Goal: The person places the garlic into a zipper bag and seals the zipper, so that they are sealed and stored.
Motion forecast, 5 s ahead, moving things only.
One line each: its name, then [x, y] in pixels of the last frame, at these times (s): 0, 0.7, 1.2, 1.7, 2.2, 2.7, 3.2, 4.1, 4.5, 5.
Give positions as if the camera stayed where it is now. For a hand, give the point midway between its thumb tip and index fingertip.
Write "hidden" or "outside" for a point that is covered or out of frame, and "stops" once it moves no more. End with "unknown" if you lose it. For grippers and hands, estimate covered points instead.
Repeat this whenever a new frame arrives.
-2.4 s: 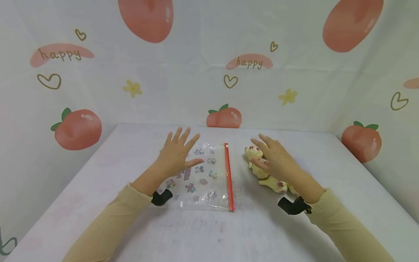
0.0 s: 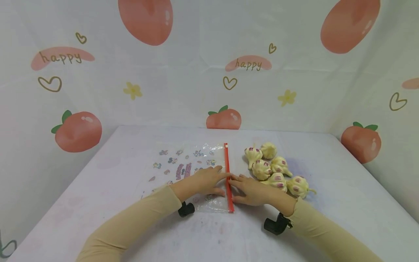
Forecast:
left hand: [228, 186] [226, 184] [218, 175] [214, 170] [211, 168] stops
right hand: [228, 192] [226, 188] [227, 188] [227, 189] [227, 189] [228, 184] [238, 175] [258, 164] [257, 166] [257, 167]

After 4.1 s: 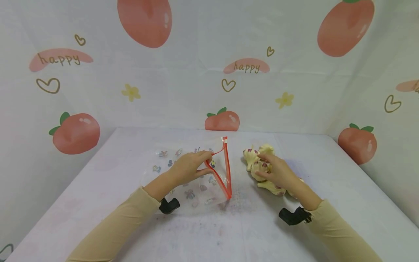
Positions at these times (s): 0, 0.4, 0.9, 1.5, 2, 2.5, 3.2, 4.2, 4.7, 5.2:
white garlic bulb with purple marks: [260, 170] [260, 170] [260, 170] [260, 169] [260, 167] [259, 164] [256, 164] [247, 164] [243, 166] [239, 168]
right hand: [256, 165] [255, 167] [256, 168] [258, 167] [260, 164] [260, 161] [258, 161] [249, 162] [244, 164] [240, 166]

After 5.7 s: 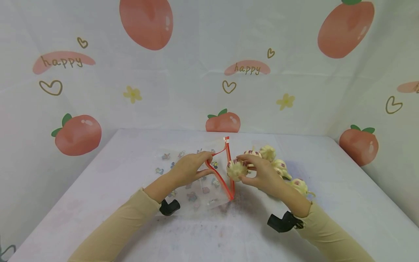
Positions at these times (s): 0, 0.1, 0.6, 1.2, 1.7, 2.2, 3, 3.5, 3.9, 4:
white garlic bulb with purple marks: [236, 170] [236, 171] [233, 172] [229, 173] [226, 173] [218, 177] [214, 179] stops
right hand: [237, 169] [236, 169] [232, 171] [228, 173] [226, 174] [224, 174] [229, 172] [236, 170] [246, 167] [248, 167]

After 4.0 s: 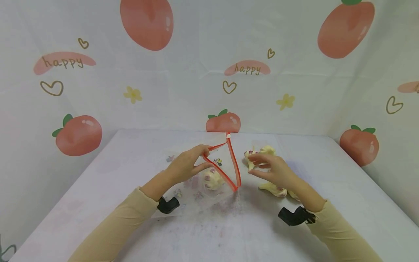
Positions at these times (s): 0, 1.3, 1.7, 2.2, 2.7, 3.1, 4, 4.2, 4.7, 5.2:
white garlic bulb with purple marks: [276, 189] [276, 189] [276, 189] [276, 189] [276, 186] [276, 186] [273, 183] [272, 181] [268, 178] [264, 176]
right hand: [248, 167] [272, 176] [275, 180] [275, 183] [273, 185] [273, 184] [271, 182] [270, 180] [267, 178] [264, 175]

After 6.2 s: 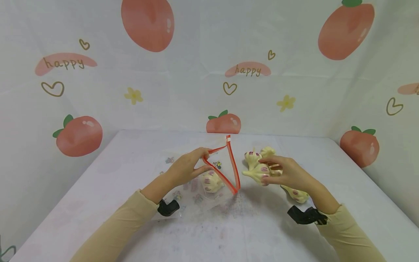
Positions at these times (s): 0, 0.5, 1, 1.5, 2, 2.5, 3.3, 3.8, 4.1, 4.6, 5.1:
white garlic bulb with purple marks: [212, 182] [212, 182] [212, 182] [212, 182] [213, 182] [213, 182] [213, 182] [210, 183] [209, 183] [206, 184] [203, 185]
white garlic bulb with purple marks: [260, 174] [257, 173] [253, 171] [248, 171] [244, 171] [240, 173] [236, 175] [234, 176] [233, 177] [229, 178] [227, 179]
right hand: [260, 173] [256, 172] [253, 170] [248, 169] [242, 171] [238, 173] [234, 174] [233, 176] [232, 175] [230, 176] [226, 178]

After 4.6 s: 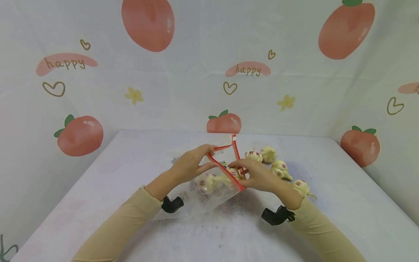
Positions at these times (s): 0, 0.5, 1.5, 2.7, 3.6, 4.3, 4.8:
white garlic bulb with purple marks: [206, 183] [203, 184] [201, 183] [197, 184] stops
white garlic bulb with purple marks: [230, 178] [227, 178] [225, 179] [219, 179] stops
right hand: [231, 176] [227, 177] [233, 173] [254, 166] [277, 169] [292, 175] [294, 183]

